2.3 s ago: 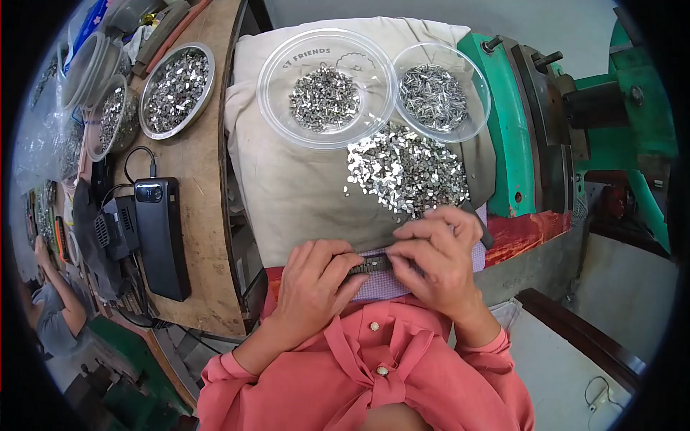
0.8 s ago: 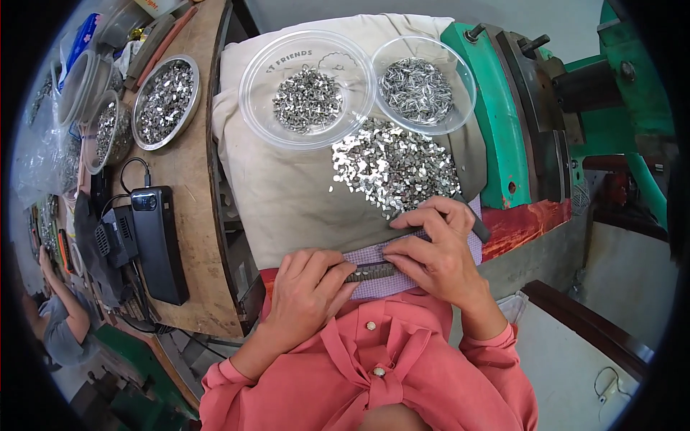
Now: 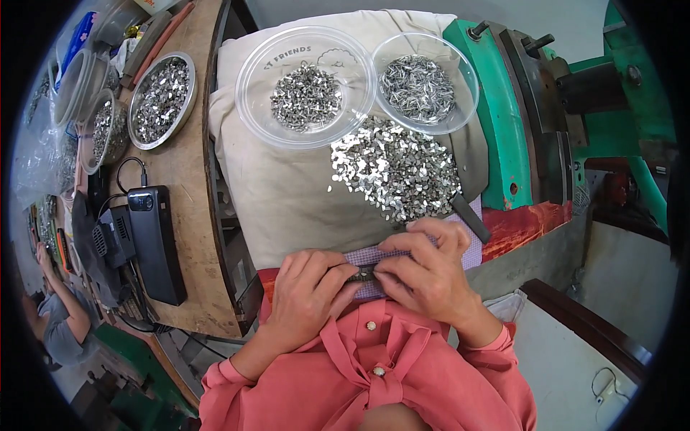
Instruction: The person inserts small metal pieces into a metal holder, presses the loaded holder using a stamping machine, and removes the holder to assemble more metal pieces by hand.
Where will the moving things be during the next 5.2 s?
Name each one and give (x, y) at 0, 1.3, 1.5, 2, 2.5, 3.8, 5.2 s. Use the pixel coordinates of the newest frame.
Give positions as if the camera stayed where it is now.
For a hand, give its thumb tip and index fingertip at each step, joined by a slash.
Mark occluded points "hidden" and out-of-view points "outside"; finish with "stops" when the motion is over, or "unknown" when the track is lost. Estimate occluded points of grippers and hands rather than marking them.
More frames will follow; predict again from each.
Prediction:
left hand: (356, 288)/(351, 271) (310, 242)/(307, 236) (302, 244)/(305, 235) (321, 246)/(322, 239) (324, 247)/(320, 241) (358, 282)/(356, 275) (368, 283)/(368, 271)
right hand: (384, 276)/(388, 272) (357, 198)/(358, 191) (357, 206)/(356, 200) (379, 244)/(385, 241) (384, 244)/(385, 238) (392, 279)/(392, 271) (399, 252)/(404, 246)

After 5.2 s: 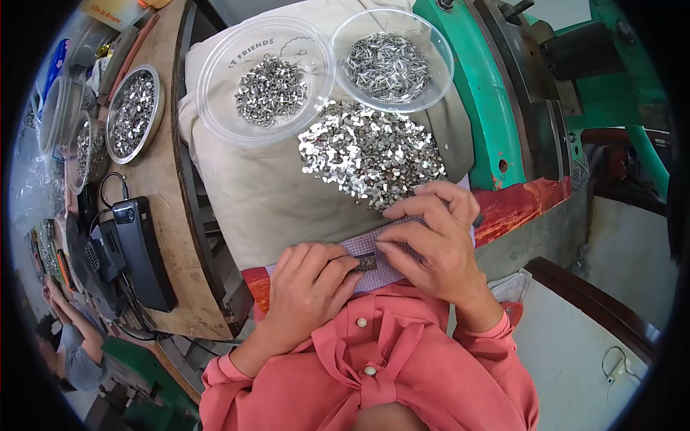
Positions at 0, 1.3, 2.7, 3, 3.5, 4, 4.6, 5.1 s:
dark slotted metal holder strip: (362, 264) (335, 266) (337, 239) (335, 237) (344, 232) (343, 231) (323, 241) (320, 238)
left hand: (355, 276)/(352, 264) (326, 280)/(312, 258) (316, 253)/(300, 232) (318, 251)/(300, 230) (332, 246)/(316, 227) (325, 250)/(313, 230) (321, 254)/(306, 232) (311, 249)/(297, 224)
right hand: (384, 242)/(388, 235) (377, 268)/(370, 260) (386, 246)/(382, 229) (382, 242)/(378, 225) (390, 235)/(395, 217) (384, 235)/(388, 217) (356, 245)/(355, 238) (355, 247)/(352, 238)

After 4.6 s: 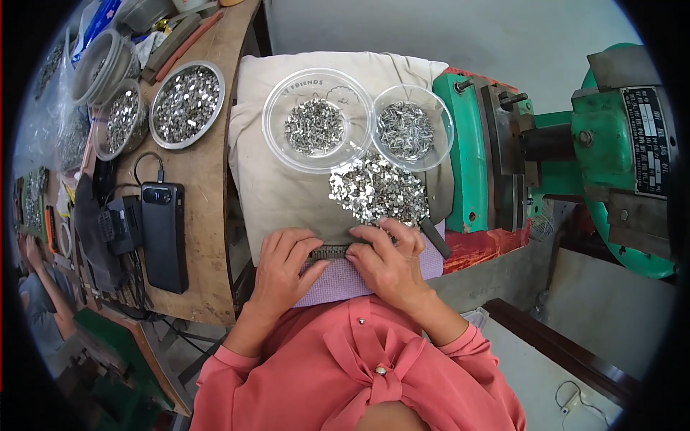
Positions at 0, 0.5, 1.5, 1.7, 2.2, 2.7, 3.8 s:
dark slotted metal holder strip: (333, 252) (333, 249) (364, 245) stops
pinch of thin metal pins: hidden hidden hidden (385, 125) (417, 135) (428, 129) (421, 165)
left hand: (323, 263)/(316, 244) (317, 258)/(312, 236) (318, 236)/(315, 217) (335, 222)/(334, 205) (415, 148)/(415, 128) (420, 129)/(419, 124) (402, 189)/(406, 171)
right hand: (352, 260)/(353, 254) (351, 261)/(351, 254) (384, 131)/(388, 126) (391, 132)/(394, 129) (421, 128)/(413, 129) (430, 127)/(416, 122) (425, 157)/(425, 156)

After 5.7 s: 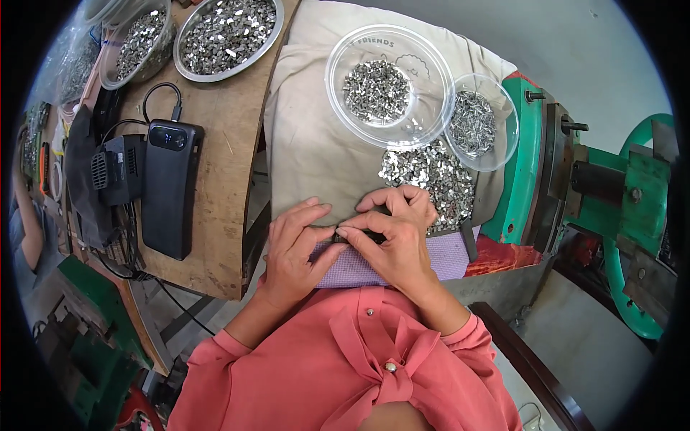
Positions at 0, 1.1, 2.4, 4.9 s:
right hand: (345, 234)/(348, 228) (359, 237)/(361, 228) (366, 239)/(371, 229) (384, 240)/(386, 234)

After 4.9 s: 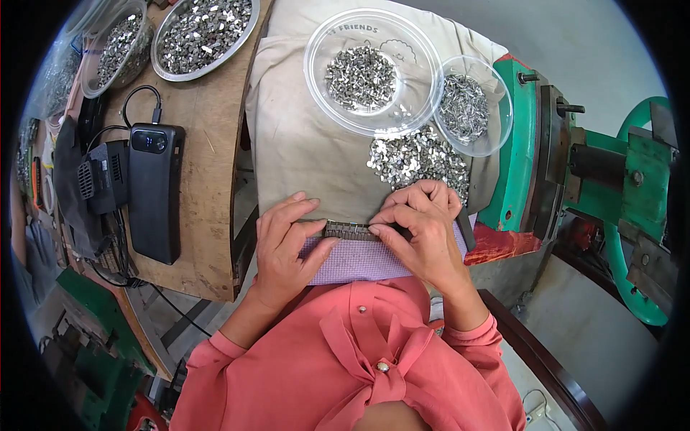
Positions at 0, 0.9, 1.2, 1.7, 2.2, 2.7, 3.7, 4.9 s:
dark slotted metal holder strip: (353, 232) (353, 232) (353, 232) (353, 232) (353, 232) (353, 232) (364, 234) (358, 249)
right hand: (377, 232)/(379, 226) (358, 231)/(360, 221) (349, 230)/(353, 220) (374, 227)/(375, 218) (377, 230)/(381, 223) (362, 234)/(364, 222) (395, 247)/(402, 227) (390, 245)/(393, 235)

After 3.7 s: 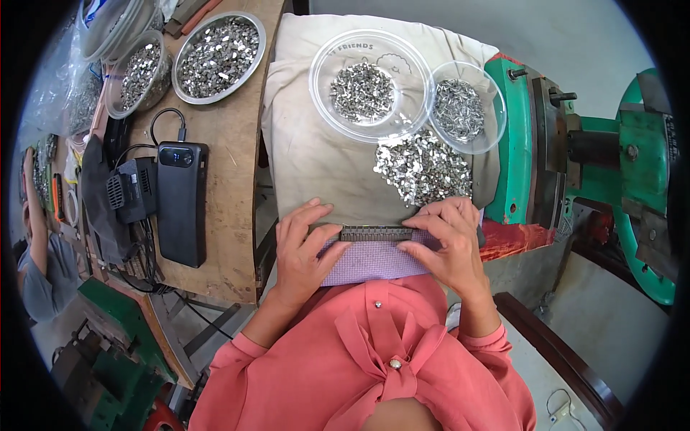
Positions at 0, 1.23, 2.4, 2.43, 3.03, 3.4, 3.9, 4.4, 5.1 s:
dark slotted metal holder strip: (375, 234) (371, 250) stops
right hand: (406, 246)/(412, 227) (402, 245)/(404, 235) (400, 241)/(401, 235) (399, 241)/(400, 235) (392, 246)/(395, 238) (392, 225)/(392, 220) (374, 220)/(377, 213) (408, 238)/(412, 233) (398, 245)/(401, 240)

